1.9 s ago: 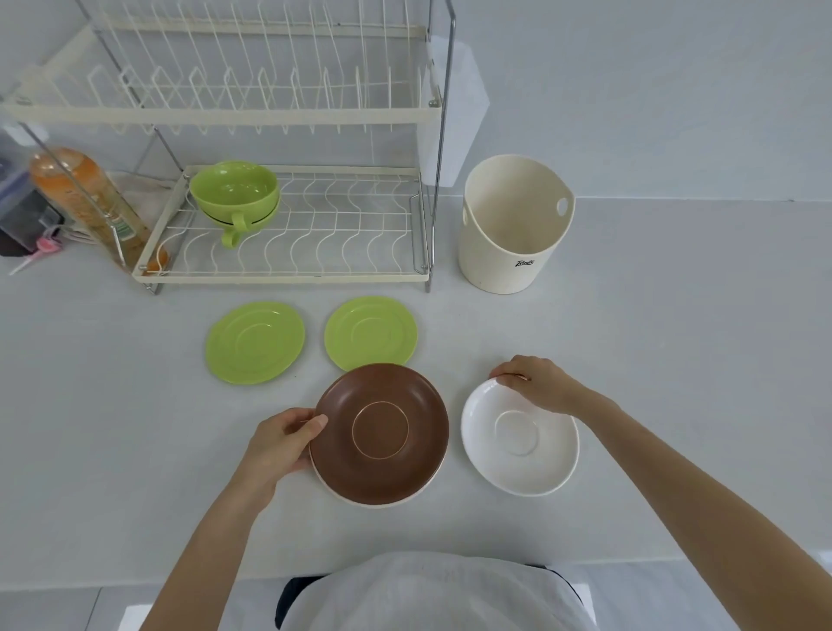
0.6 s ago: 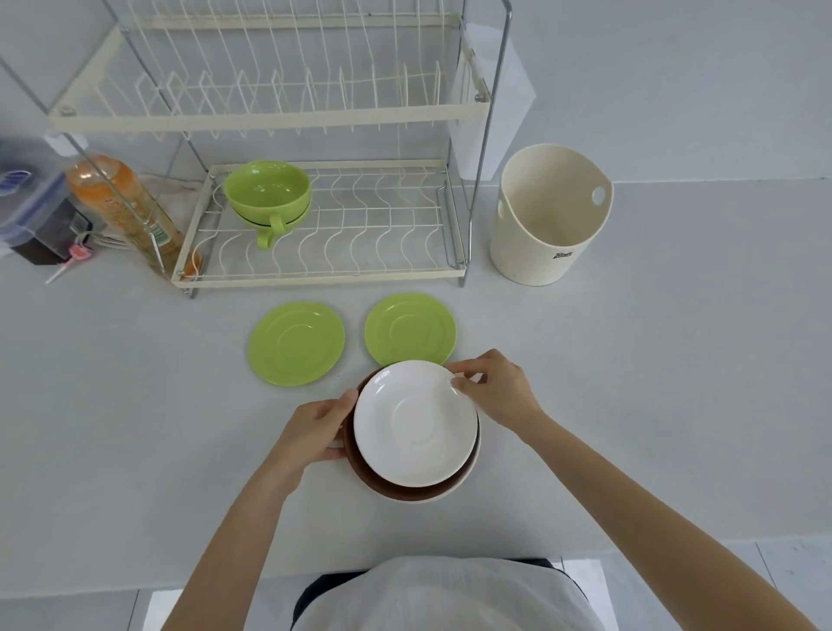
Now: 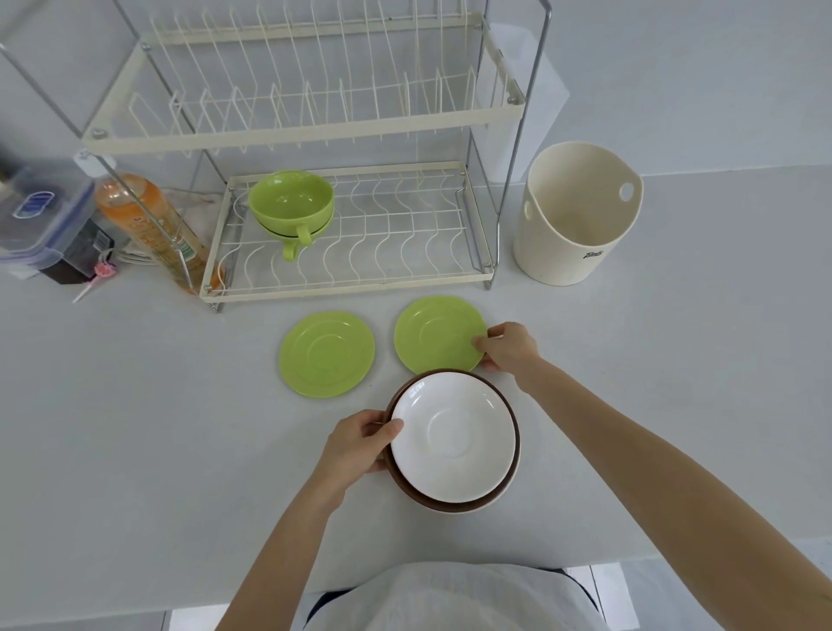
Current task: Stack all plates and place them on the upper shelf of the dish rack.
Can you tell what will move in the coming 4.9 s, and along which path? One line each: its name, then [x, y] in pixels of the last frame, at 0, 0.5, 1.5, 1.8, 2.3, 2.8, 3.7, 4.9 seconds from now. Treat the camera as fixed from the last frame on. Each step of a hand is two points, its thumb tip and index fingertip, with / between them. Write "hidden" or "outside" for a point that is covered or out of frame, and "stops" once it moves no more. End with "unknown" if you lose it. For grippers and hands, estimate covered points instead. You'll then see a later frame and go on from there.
brown plate: [452, 440] [452, 440] [452, 440] [452, 440] [452, 440] [452, 440] [452, 440] [431, 423]
white saucer: [452, 436] [452, 436] [452, 436] [452, 436] [452, 436] [452, 436] [452, 436] [430, 422]
green saucer: [441, 334] [466, 323] [446, 438] [446, 439] [446, 439] [446, 439] hidden hidden
green saucer: [326, 353] [326, 353] [326, 353] [326, 353] [331, 351] [405, 352] [444, 434] [427, 415]
left hand: [399, 417]/[399, 413] [394, 414]/[397, 412] [396, 418]/[401, 416] [396, 418]/[402, 416] [396, 417]/[401, 414] [396, 416]/[401, 412] [395, 415]/[405, 413] [378, 404]/[380, 403]
right hand: [474, 340]/[479, 341] [504, 333]/[504, 331] [462, 374]/[453, 359] [395, 341]/[394, 343] [367, 341]/[370, 338] [452, 343]/[448, 340] [490, 403]/[492, 378] [473, 404]/[476, 397]

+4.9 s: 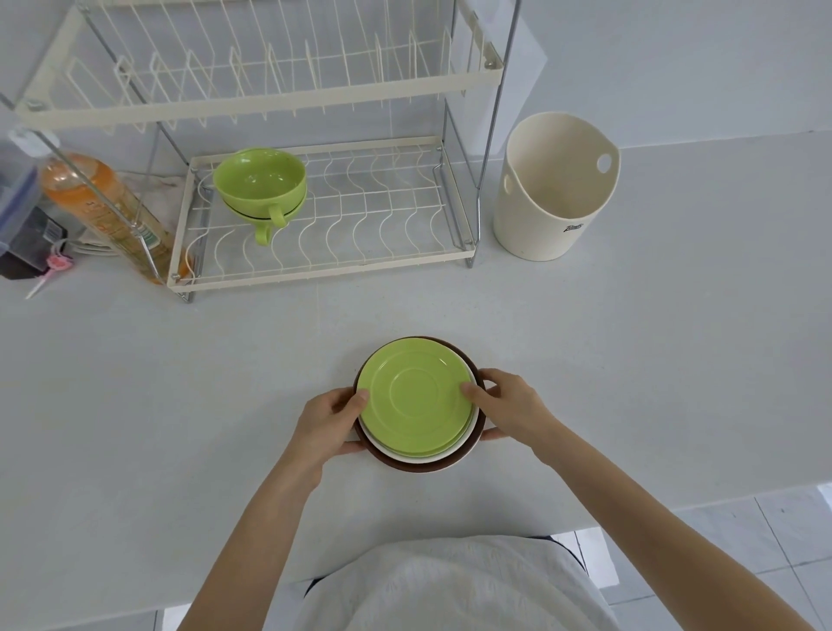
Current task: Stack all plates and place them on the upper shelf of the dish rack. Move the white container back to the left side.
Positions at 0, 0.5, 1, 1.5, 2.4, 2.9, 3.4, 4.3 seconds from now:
brown plate: [419, 403] [408, 330] [369, 15] outside [359, 39] [352, 23] [346, 18] [346, 18]
white saucer: [417, 402] [407, 328] [366, 5] outside [362, 36] [354, 22] [347, 18] [347, 18]
green saucer: [415, 396] [404, 319] outside outside [363, 35] [353, 20] [346, 16] [346, 16]
left hand: [364, 388]/[366, 386] [338, 311]/[340, 307] outside outside [306, 0]/outside outside outside [574, 158]/[542, 116]
right hand: [460, 382]/[462, 375] [460, 294]/[455, 284] outside outside [423, 15]/[417, 19] outside outside [627, 146]/[637, 103]

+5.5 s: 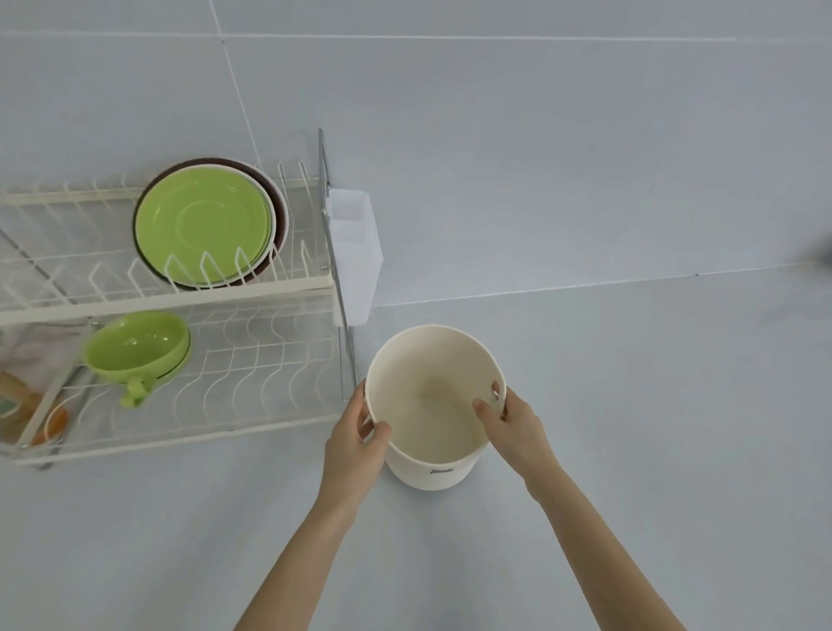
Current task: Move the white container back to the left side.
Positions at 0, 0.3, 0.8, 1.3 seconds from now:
white plastic container: [433, 406] [370, 470] [271, 476] [269, 470]
left hand: [378, 432]/[378, 376] [306, 511]/[310, 443] [196, 525]/[203, 450] [195, 507]/[200, 448]
right hand: [474, 401]/[466, 393] [416, 457]/[409, 448] [316, 468]/[317, 446] [310, 461]/[316, 445]

